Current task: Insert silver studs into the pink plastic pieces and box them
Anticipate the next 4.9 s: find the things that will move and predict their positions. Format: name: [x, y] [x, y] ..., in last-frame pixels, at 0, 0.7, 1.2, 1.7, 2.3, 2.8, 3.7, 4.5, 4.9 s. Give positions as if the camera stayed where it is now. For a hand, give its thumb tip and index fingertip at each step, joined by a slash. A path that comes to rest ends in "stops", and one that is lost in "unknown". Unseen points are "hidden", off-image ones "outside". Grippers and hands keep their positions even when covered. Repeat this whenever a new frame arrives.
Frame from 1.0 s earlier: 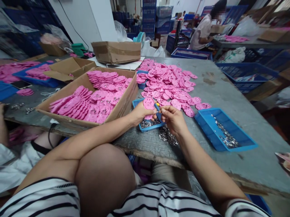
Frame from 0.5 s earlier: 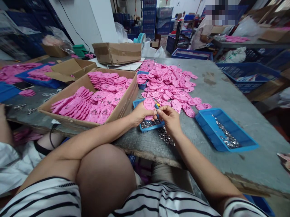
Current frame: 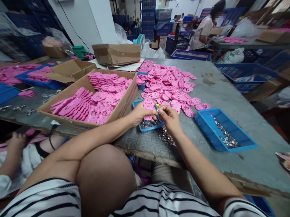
pink plastic pieces: [149, 106] [149, 107] [148, 106] [151, 106] [152, 110] [152, 110] [152, 107] [154, 113] [153, 111]
large blue tray of silver studs: [223, 130] [223, 130] [223, 130] [223, 130] [223, 130] [223, 130] [223, 129] [207, 130] [208, 130]
left hand: [159, 112]/[156, 104] [161, 113]/[155, 106] [156, 112]/[156, 106] [158, 107]/[158, 99] [164, 122]/[158, 106] [164, 121]/[157, 106] [158, 115]/[157, 102] [156, 118]/[158, 107] [156, 114]/[159, 106]
right hand: [157, 108]/[159, 112] [157, 113]/[159, 116] [156, 114]/[156, 115] [163, 108]/[166, 112] [160, 111]/[162, 116] [157, 111]/[159, 115] [199, 121]/[199, 124] [192, 124]/[191, 126] [195, 122]/[192, 122]

